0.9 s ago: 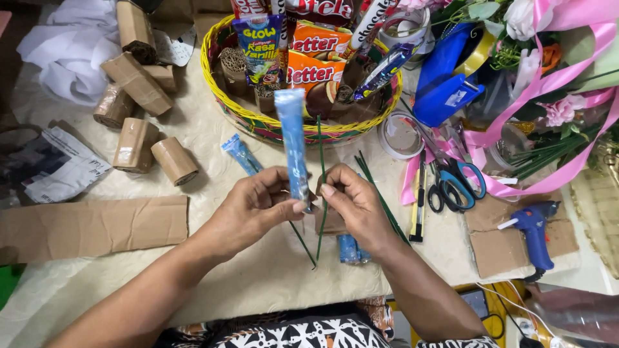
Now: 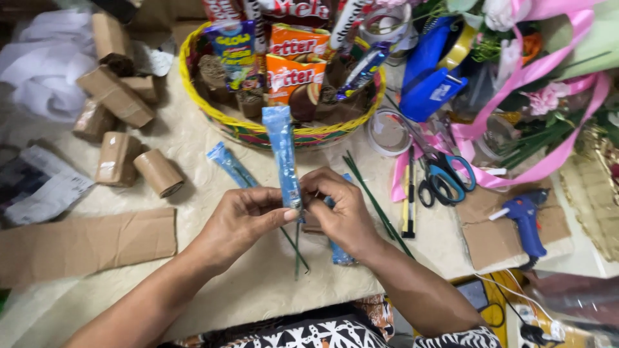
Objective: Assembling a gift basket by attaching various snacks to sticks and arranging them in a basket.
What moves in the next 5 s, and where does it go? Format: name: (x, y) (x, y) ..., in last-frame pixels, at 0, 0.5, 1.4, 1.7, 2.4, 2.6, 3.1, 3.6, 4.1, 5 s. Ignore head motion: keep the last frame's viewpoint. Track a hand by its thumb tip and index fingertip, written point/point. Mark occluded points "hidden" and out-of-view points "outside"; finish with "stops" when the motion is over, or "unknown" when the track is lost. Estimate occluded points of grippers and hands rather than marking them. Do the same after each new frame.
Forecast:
long blue snack packet: (283, 159) (301, 180) (306, 188) (309, 188) (306, 187) (305, 187) (303, 183) (301, 185) (299, 170) (297, 167)
thin green stick: (298, 220) (298, 242) (299, 238) (301, 239) (299, 238) (298, 237) (296, 233) (294, 233) (296, 224) (295, 212)
piece of clear tape: hidden hidden hidden (464, 83) (446, 90) (445, 91) (443, 91) (444, 93) (406, 122) (299, 205)
left hand: (299, 214)/(301, 200) (301, 232)/(313, 218) (301, 236)/(311, 221) (302, 236)/(313, 224) (300, 233)/(310, 222) (300, 233)/(309, 221) (298, 230)/(308, 218) (296, 229)/(305, 216) (296, 221)/(300, 203) (299, 221)/(296, 200)
right hand: (302, 196)/(296, 197) (470, 88)/(461, 85) (464, 75)/(462, 73) (461, 89)/(457, 95) (441, 97)/(438, 104) (440, 96)/(438, 104) (444, 97)/(438, 110) (444, 97)/(436, 110) (411, 128)/(399, 145) (299, 192)/(299, 203)

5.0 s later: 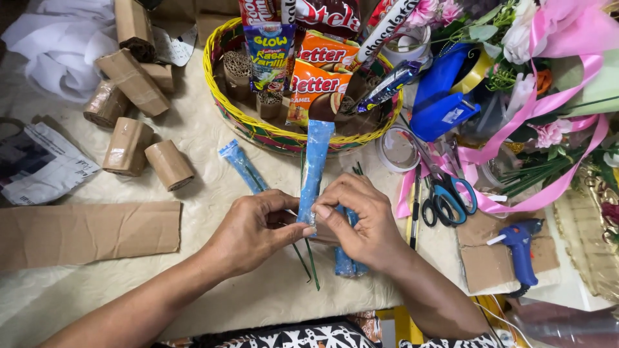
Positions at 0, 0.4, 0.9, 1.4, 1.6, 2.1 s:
piece of clear tape: (315, 215) (311, 212) (309, 209) (304, 211) (304, 215) (307, 224)
left hand: (308, 230)/(305, 208) (309, 230)/(304, 206) (311, 225)/(306, 203) (299, 221)/(297, 203) (300, 225)/(300, 208) (308, 231)/(311, 220)
right hand: (317, 202)/(315, 213) (315, 205)/(314, 214) (310, 204)/(308, 209) (305, 200)/(313, 203) (312, 192)/(323, 200) (333, 196)/(347, 205)

